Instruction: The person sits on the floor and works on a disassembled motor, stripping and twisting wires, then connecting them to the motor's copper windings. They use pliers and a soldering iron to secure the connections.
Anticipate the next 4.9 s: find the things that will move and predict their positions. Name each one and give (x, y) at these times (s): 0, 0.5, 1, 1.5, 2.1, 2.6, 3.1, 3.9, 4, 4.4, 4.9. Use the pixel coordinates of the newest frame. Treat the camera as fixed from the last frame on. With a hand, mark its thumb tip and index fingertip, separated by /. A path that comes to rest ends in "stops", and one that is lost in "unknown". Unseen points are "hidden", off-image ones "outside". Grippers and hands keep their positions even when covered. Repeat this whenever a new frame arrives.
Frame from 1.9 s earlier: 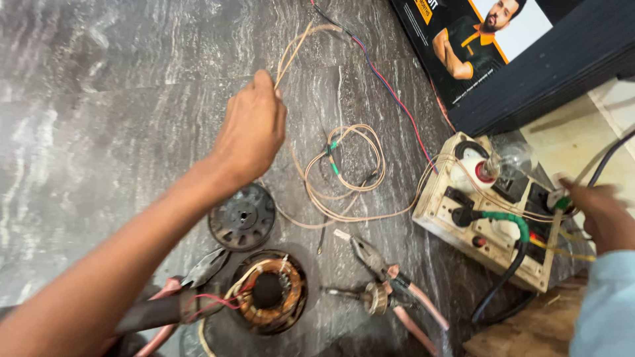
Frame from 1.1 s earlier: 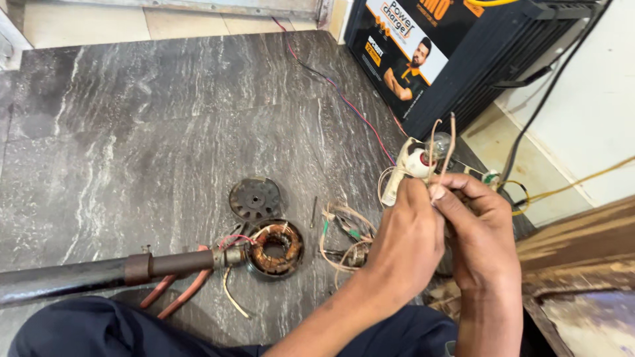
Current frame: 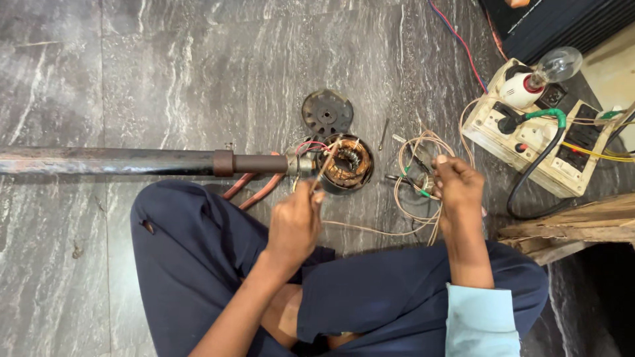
left hand: (319, 195)/(314, 190) (269, 170)/(274, 167) (256, 152)/(268, 162) (267, 129)/(267, 131) (283, 145)/(284, 144) (286, 150)/(288, 146) (288, 153)/(290, 148) (294, 153)/(295, 147) stops
right hand: (441, 159)/(435, 163) (445, 168)/(436, 179) (467, 169)/(446, 177) (423, 196)/(414, 212) stops

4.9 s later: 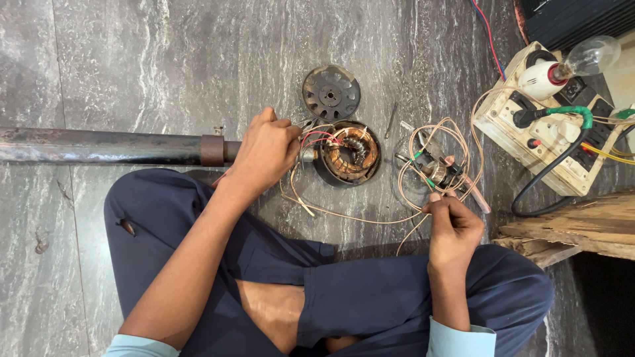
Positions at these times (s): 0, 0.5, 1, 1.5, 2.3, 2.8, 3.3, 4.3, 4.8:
left hand: (297, 143)/(297, 137) (297, 142)/(296, 138) (295, 143)/(295, 139) (294, 143)/(295, 139) (292, 142)/(292, 139) (291, 142)/(291, 138) (289, 141)/(291, 138) (285, 136)/(294, 128) (291, 134)/(294, 128)

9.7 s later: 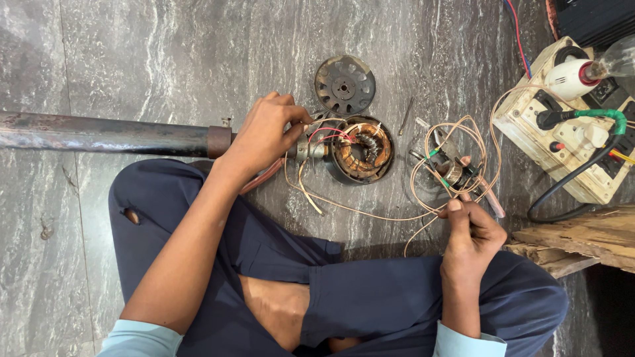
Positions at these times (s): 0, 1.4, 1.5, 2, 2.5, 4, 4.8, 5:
beige test wire with green tape: (439, 178) (442, 178) (442, 178) (443, 179) (447, 195) (468, 46) (449, 67) (449, 67)
copper-wound fan motor on metal pole: (362, 148) (362, 148) (362, 148) (362, 148) (362, 148) (362, 148) (368, 163) (369, 165)
left hand: (300, 128)/(307, 122) (300, 126)/(306, 121) (300, 125)/(306, 121) (300, 124)/(307, 119) (267, 207)/(263, 211) (359, 188)/(364, 178) (342, 131)/(328, 132) (344, 143)/(332, 144)
right hand: (455, 200)/(444, 209) (454, 196)/(445, 209) (455, 196)/(445, 209) (460, 198)/(450, 211) (522, 240)/(502, 232) outside (392, 134)/(392, 139) (390, 138)/(383, 142)

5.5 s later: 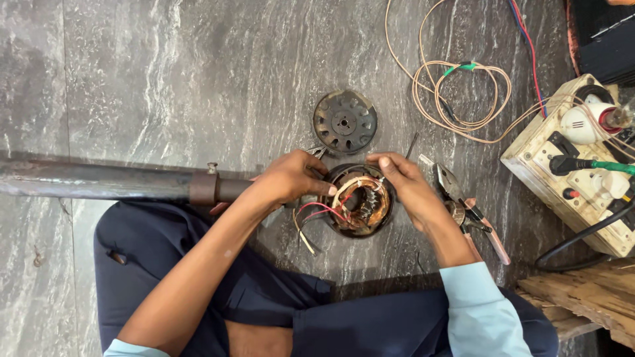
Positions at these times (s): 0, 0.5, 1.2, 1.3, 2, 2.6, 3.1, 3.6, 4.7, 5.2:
copper-wound fan motor on metal pole: (359, 200) (368, 172) (363, 170) (362, 171) (366, 176) (363, 182) (362, 187) (364, 190) (355, 190) (362, 189)
left hand: (330, 193)/(322, 173) (338, 197)/(330, 157) (326, 197)/(336, 179) (326, 199)/(337, 181) (327, 166)/(305, 189) (324, 164)/(304, 188) (326, 163)/(307, 189) (354, 178)/(360, 169) (326, 140)/(322, 138) (342, 166)/(334, 167)
right hand: (385, 156)/(371, 162) (413, 131)/(381, 151) (405, 127)/(365, 138) (393, 134)/(369, 138) (389, 148)/(366, 135) (386, 151)/(368, 145) (387, 154)/(375, 154) (385, 156)/(371, 159) (380, 156)/(366, 160) (387, 157)/(368, 148)

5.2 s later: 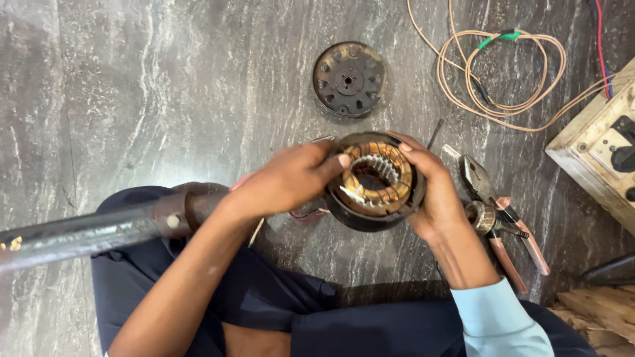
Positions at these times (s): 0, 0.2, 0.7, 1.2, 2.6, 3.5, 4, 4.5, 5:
copper-wound fan motor on metal pole: (374, 179) (377, 183) (377, 183) (370, 187) (369, 189) (367, 178) (364, 170) stops
left hand: (350, 156)/(342, 156) (347, 159)/(341, 163) (350, 163)/(334, 154) (348, 167)/(338, 168) (336, 153)/(321, 171) (331, 159)/(314, 171) (332, 171)/(308, 163) (334, 179)/(304, 163) (340, 189)/(307, 165)
right hand: (406, 147)/(383, 134) (408, 152)/(384, 136) (402, 150)/(376, 131) (391, 154)/(369, 134) (397, 155)/(391, 148) (398, 137)/(378, 134) (397, 127)/(378, 120) (398, 135)/(378, 126) (417, 130)/(386, 128)

